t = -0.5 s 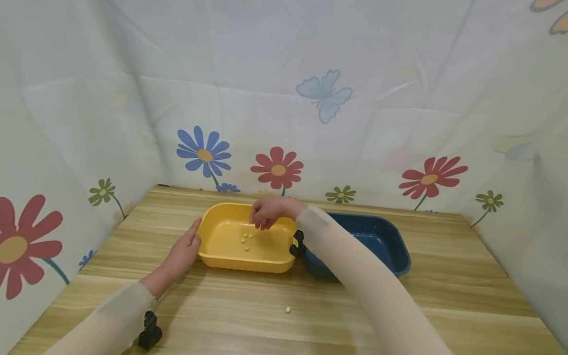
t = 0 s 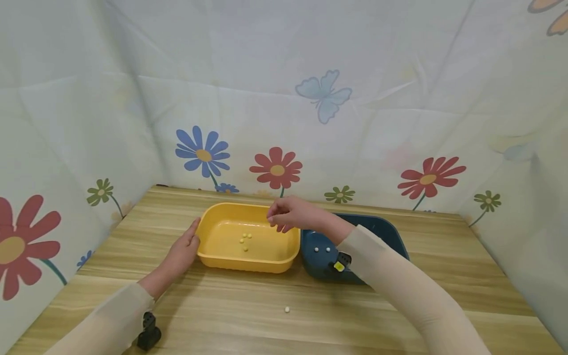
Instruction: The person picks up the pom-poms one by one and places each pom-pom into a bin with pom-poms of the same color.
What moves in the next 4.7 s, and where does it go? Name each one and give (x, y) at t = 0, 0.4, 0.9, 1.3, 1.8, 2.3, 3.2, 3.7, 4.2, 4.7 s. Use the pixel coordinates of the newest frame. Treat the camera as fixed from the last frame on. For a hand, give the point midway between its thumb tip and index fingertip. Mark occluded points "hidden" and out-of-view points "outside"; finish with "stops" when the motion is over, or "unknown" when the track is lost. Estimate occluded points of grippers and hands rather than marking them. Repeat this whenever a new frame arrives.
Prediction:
white pom-pom: (287, 310) (287, 310) (287, 310) (287, 310) (287, 310) (286, 309) (290, 295) (307, 261) (328, 242) (345, 235)
right hand: (264, 220) (275, 235) (282, 259) (285, 280) (286, 301) (284, 306) (286, 294) (302, 260) (322, 242) (339, 236)

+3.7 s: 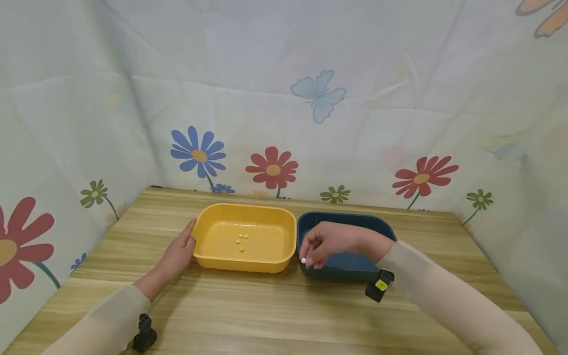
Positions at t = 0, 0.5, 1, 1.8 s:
white pom-pom: (304, 260) (324, 242) (340, 235) (354, 246)
right hand: (298, 259) (318, 241) (334, 236) (346, 246)

